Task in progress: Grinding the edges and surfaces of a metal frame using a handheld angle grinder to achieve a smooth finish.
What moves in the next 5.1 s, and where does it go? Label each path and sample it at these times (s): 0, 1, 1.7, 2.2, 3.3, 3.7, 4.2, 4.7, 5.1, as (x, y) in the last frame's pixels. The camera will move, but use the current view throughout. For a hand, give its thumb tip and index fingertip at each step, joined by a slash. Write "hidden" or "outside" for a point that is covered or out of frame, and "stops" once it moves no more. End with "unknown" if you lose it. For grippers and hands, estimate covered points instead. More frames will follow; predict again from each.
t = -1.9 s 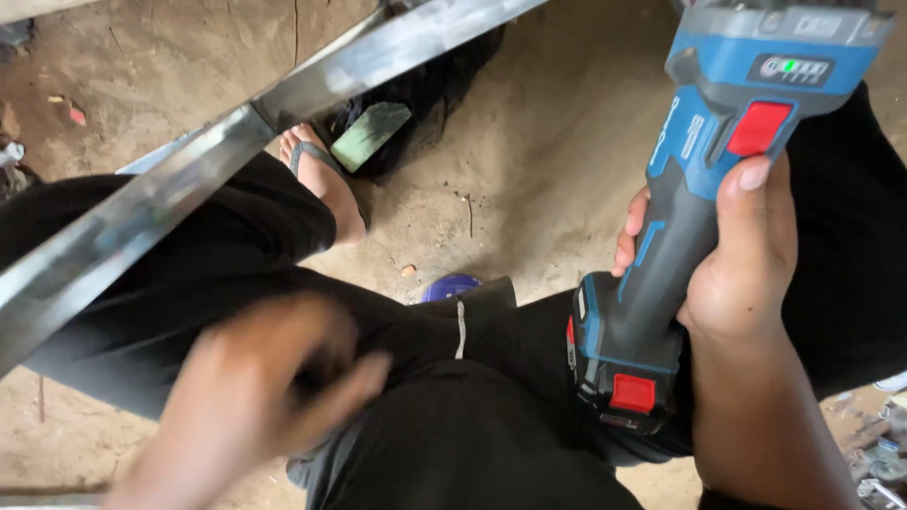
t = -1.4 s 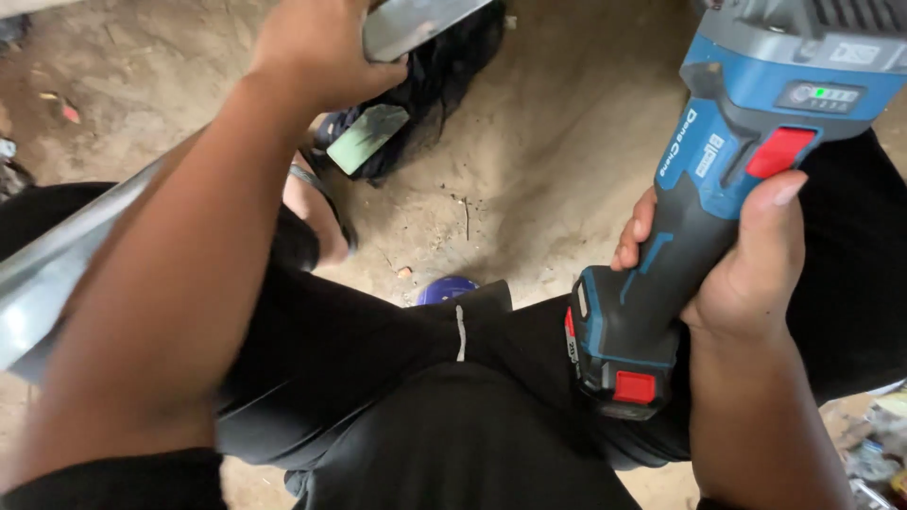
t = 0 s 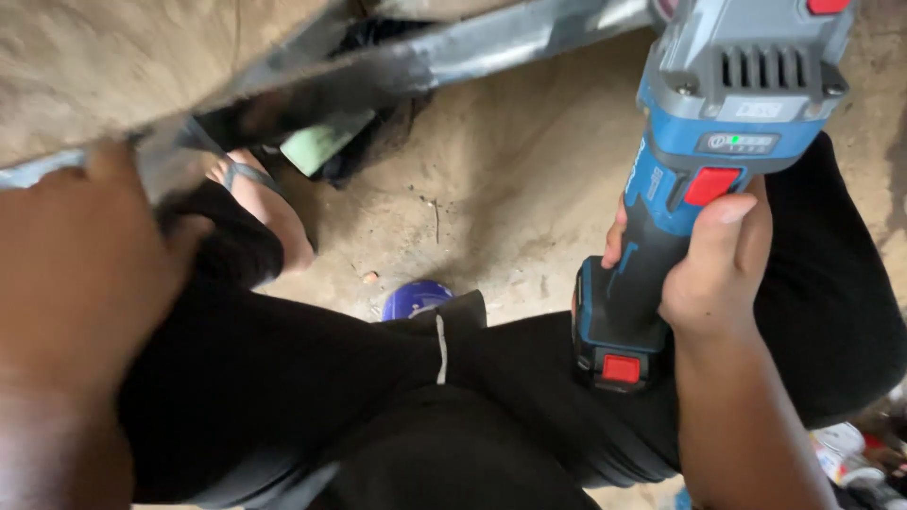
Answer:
blue cordless angle grinder: (697, 184) (636, 164) (646, 150) (647, 143) (651, 139) (559, 173) (664, 130) (587, 159) (715, 114)
shiny steel frame: (206, 130) (226, 122) (231, 122) (229, 121) (239, 116) (237, 117) (245, 112) stops
left hand: (184, 220)/(108, 177) (156, 203)/(113, 196) (152, 203)/(114, 205) (154, 206)/(112, 204) (154, 193)/(118, 191) (183, 195)/(120, 193) (183, 185)/(128, 185) (191, 191)/(128, 190) (193, 190)/(130, 186)
right hand: (731, 195)/(686, 138) (653, 172)/(629, 137) (663, 159)/(644, 126) (664, 152)/(654, 108) (665, 144)/(660, 103) (565, 183)/(578, 132) (680, 134)/(665, 100) (590, 168)/(606, 118) (742, 117)/(731, 64)

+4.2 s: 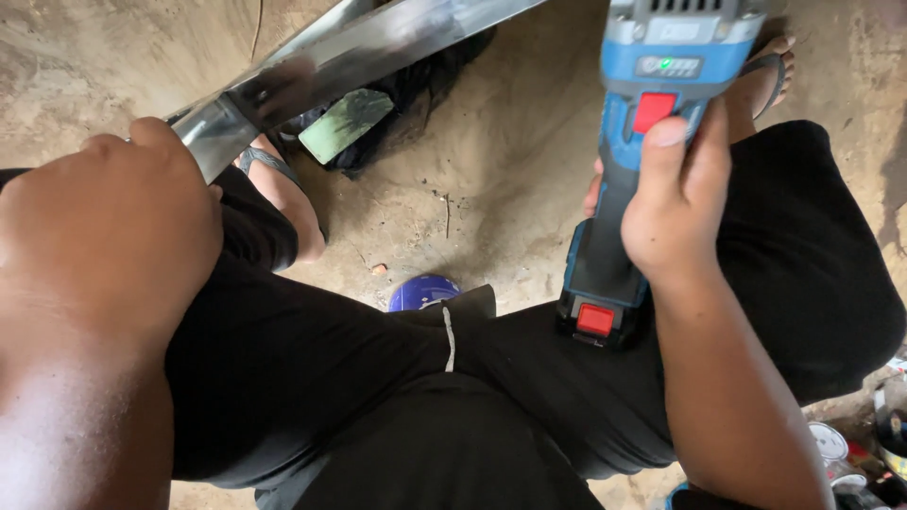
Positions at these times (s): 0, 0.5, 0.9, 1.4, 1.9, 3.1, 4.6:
blue cordless angle grinder: (655, 116) (579, 148) (705, 98) (682, 112) (716, 94) (741, 88) (719, 103)
shiny steel frame: (241, 113) (239, 115) (242, 113) (245, 118) (242, 123) (239, 124) (259, 110)
left hand: (180, 185)/(125, 186) (188, 191)/(126, 191) (190, 190)/(127, 187) (190, 189)/(126, 185) (194, 198)/(128, 189) (192, 204)/(124, 195) (422, 49)/(369, 12)
right hand: (670, 119)/(655, 87) (583, 156)/(597, 107) (731, 99)/(719, 49) (709, 113)/(696, 68) (750, 97)/(735, 46) (780, 93)/(741, 52) (733, 102)/(711, 84)

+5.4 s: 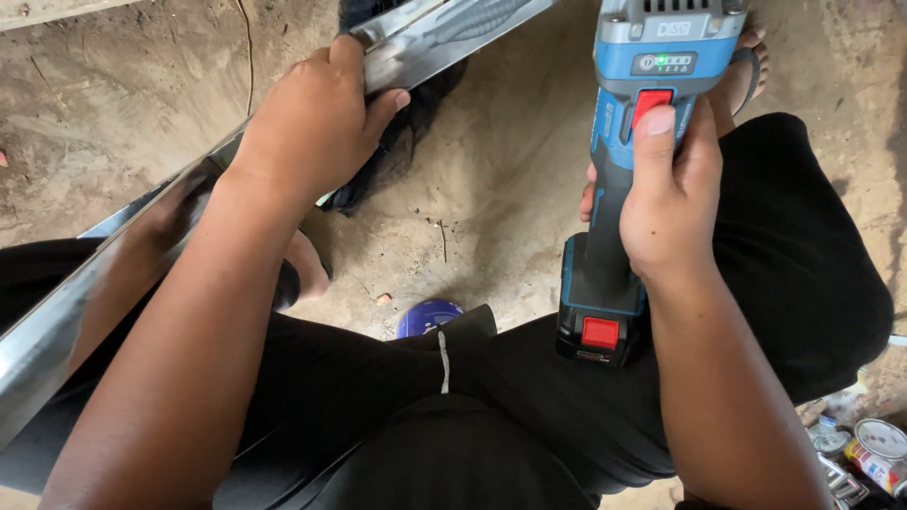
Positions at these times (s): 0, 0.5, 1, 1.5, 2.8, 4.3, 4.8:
blue cordless angle grinder: (648, 109) (643, 100) (649, 92) (633, 97) (610, 104) (700, 112) outside
shiny steel frame: (227, 170) (229, 171) (225, 169) (223, 168) (219, 170) (222, 154) (306, 172)
left hand: (393, 95)/(348, 60) (393, 95)/(349, 60) (392, 93)/(344, 65) (390, 91)/(343, 59) (394, 89)/(345, 65) (369, 95)/(328, 61) (489, 119)/(450, 81)
right hand: (664, 109)/(639, 91) (652, 98)/(636, 76) (654, 92)/(645, 76) (637, 100)/(631, 84) (615, 104)/(610, 83) (739, 115)/(688, 79) outside/(880, 272)

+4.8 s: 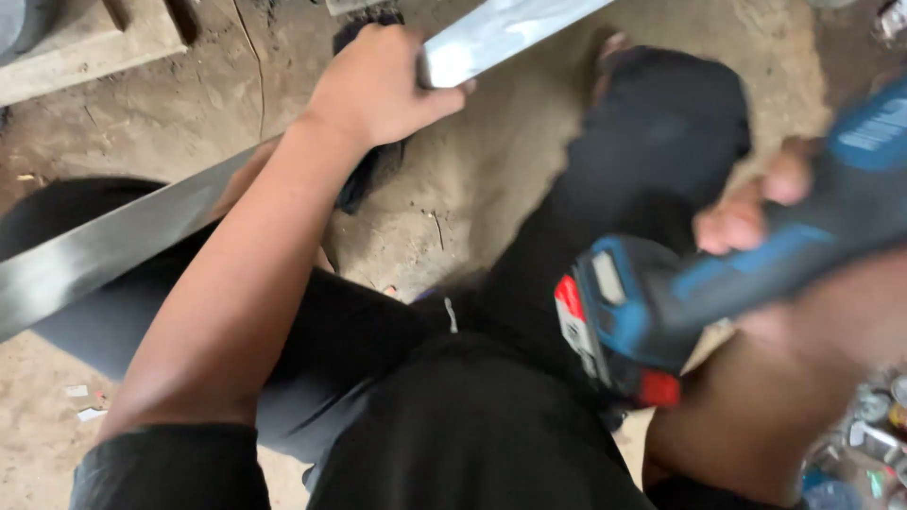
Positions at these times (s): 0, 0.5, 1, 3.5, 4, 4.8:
blue cordless angle grinder: (857, 184) (870, 252) (838, 246) (804, 237) (791, 211) (798, 225)
shiny steel frame: (291, 159) (293, 143) (309, 120) hidden hidden (305, 169)
left hand: (458, 96)/(419, 65) (476, 114)/(466, 38) (488, 116)/(447, 43) unknown
right hand: (905, 191)/(809, 179) outside/(795, 268) (886, 298)/(812, 240) (839, 277)/(774, 235) (818, 240)/(754, 214) (796, 249)/(769, 222)

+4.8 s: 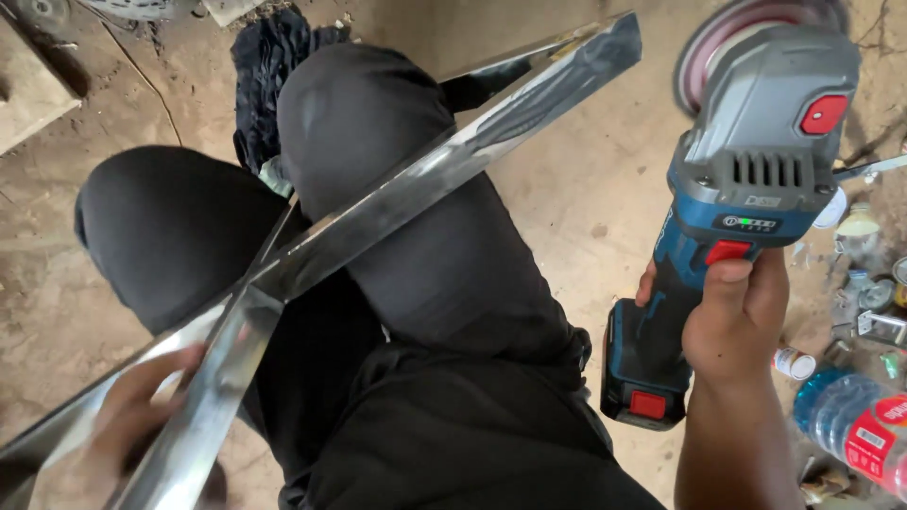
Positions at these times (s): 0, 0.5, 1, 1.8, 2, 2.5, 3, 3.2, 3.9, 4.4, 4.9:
blue cordless angle grinder: (737, 220) (719, 226) (701, 228) (691, 211) (687, 201) (695, 197) (664, 216) (669, 212) (647, 228) (597, 252) (560, 271)
shiny steel frame: (264, 295) (262, 304) (311, 259) (319, 271) (319, 272) (319, 273) (323, 271) stops
left hand: (220, 435)/(172, 410) (175, 338)/(220, 284) (342, 271)/(328, 228) (357, 297)/(338, 253) (357, 299)/(339, 254) (358, 301)/(338, 255) (361, 300)/(339, 258) (361, 300)/(343, 253) (360, 297)/(341, 250) (361, 295)/(342, 248) (362, 294)/(344, 239)
right hand: (734, 262)/(713, 208) (719, 260)/(699, 212) (698, 260)/(688, 218) (688, 243)/(681, 196) (684, 237)/(678, 198) (689, 234)/(680, 197) (662, 248)/(662, 204) (665, 245)/(667, 195) (641, 264)/(645, 214) (598, 287)/(607, 223) (568, 306)/(577, 247)

